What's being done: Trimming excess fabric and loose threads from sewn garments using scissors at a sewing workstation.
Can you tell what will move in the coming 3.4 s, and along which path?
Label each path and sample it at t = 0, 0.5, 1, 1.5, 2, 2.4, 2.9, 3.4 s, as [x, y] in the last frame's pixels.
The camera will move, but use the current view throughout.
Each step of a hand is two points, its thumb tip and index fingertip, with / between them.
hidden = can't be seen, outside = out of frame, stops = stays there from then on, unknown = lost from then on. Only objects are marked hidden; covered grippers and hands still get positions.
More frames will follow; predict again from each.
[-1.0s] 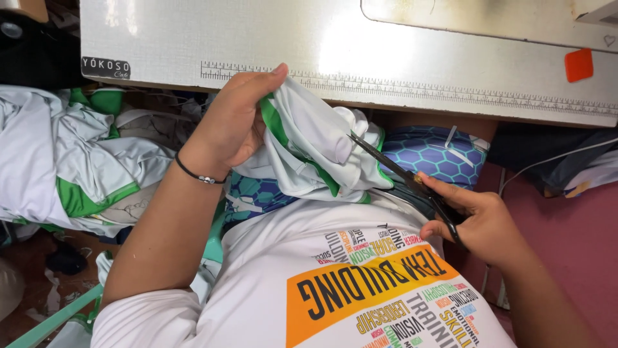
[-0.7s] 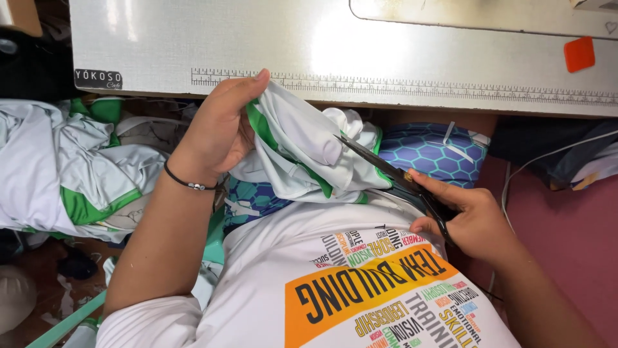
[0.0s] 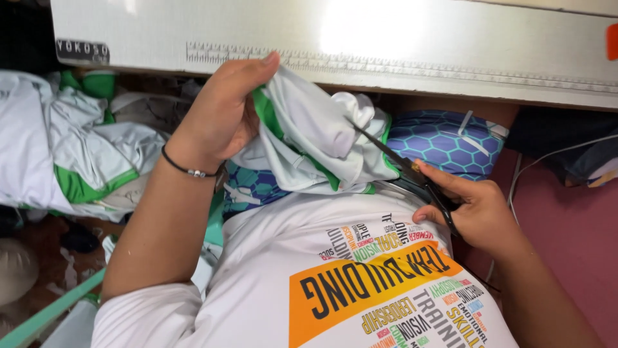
white garment with green trim: [317, 138] [318, 140] [317, 141] [327, 144] [327, 146] [331, 150] [326, 144] [330, 152]
black scissors: [412, 171] [406, 165] [403, 164] [401, 160] [401, 159] [402, 159] [407, 158] [401, 156]
left hand: [275, 57]/[281, 94] [281, 62]/[295, 101] [278, 64]/[286, 103] [297, 77]/[309, 121] [303, 80]/[319, 124] [320, 84]/[311, 137] [318, 100]/[315, 122] [320, 106]/[300, 136]
right hand: [414, 219]/[418, 168] [408, 215]/[416, 160] [406, 213]/[412, 161] [402, 209]/[414, 155] [401, 210]/[412, 155] [401, 208]/[412, 155] [407, 208]/[419, 155] [399, 207]/[410, 151]

